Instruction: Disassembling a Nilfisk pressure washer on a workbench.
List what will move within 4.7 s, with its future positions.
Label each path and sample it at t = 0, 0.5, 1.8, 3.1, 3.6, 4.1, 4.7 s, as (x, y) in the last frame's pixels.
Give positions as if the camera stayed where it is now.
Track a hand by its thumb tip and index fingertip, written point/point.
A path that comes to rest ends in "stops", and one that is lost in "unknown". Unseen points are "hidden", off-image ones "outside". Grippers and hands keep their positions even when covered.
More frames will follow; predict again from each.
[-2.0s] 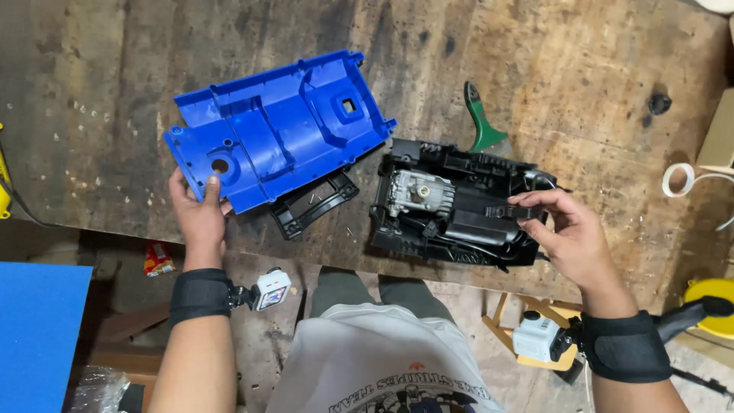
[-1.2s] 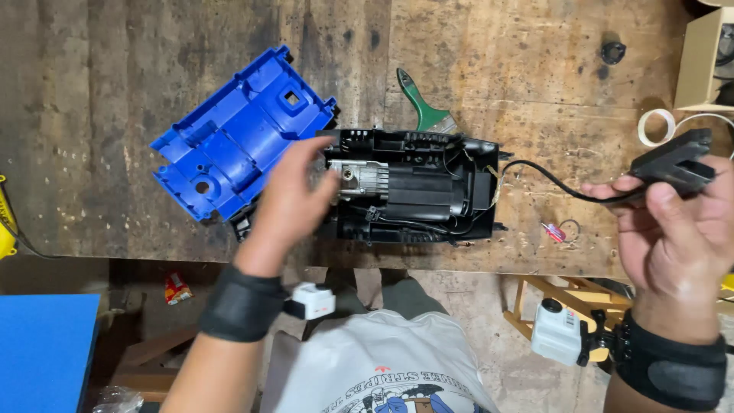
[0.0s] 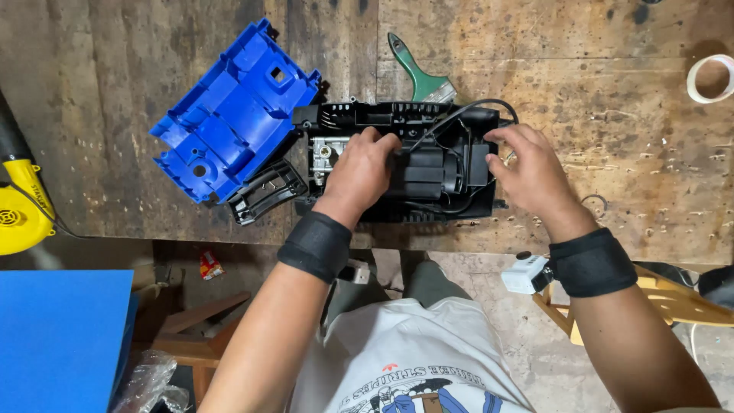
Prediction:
black and white switch box with cable: (401, 154) (394, 129) (376, 138) (361, 110) stops
red and purple handled screwdriver: hidden hidden hidden (512, 180) (483, 178) (485, 173) (472, 173)
thin yellowish wire: (505, 157) (504, 152) (475, 153) (476, 138) stops
left hand: (383, 165)/(393, 144) (380, 136)/(385, 133) (356, 150)/(357, 152) (388, 196)/(386, 155) (427, 195)/(420, 136) (420, 176)/(418, 131) (419, 163)/(421, 130)
right hand: (491, 159)/(493, 138) (521, 150)/(524, 135) (495, 169)/(493, 158) (509, 190)/(517, 173) (482, 185)/(493, 176) (491, 166)/(506, 180) (487, 174)/(495, 164)

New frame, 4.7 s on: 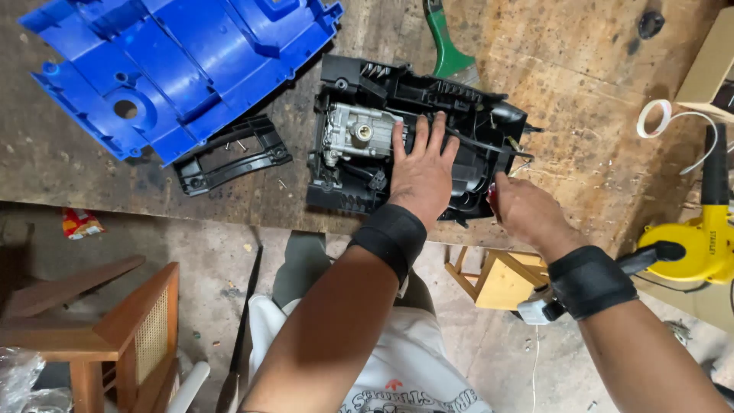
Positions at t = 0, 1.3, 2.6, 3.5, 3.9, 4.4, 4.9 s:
red and purple handled screwdriver: (493, 197) (500, 186) (493, 193) (511, 188) (506, 185) (510, 188) (504, 186)
left hand: (442, 170)/(454, 134) (438, 189)/(449, 129) (439, 187)/(449, 127) (435, 177)/(451, 125) (441, 184)/(452, 125) stops
right hand: (496, 198)/(505, 189) (493, 195)/(510, 176) (490, 200)/(491, 175) (510, 196)/(520, 181) (501, 189)/(516, 185) (504, 196)/(511, 181) (498, 188)/(515, 191)

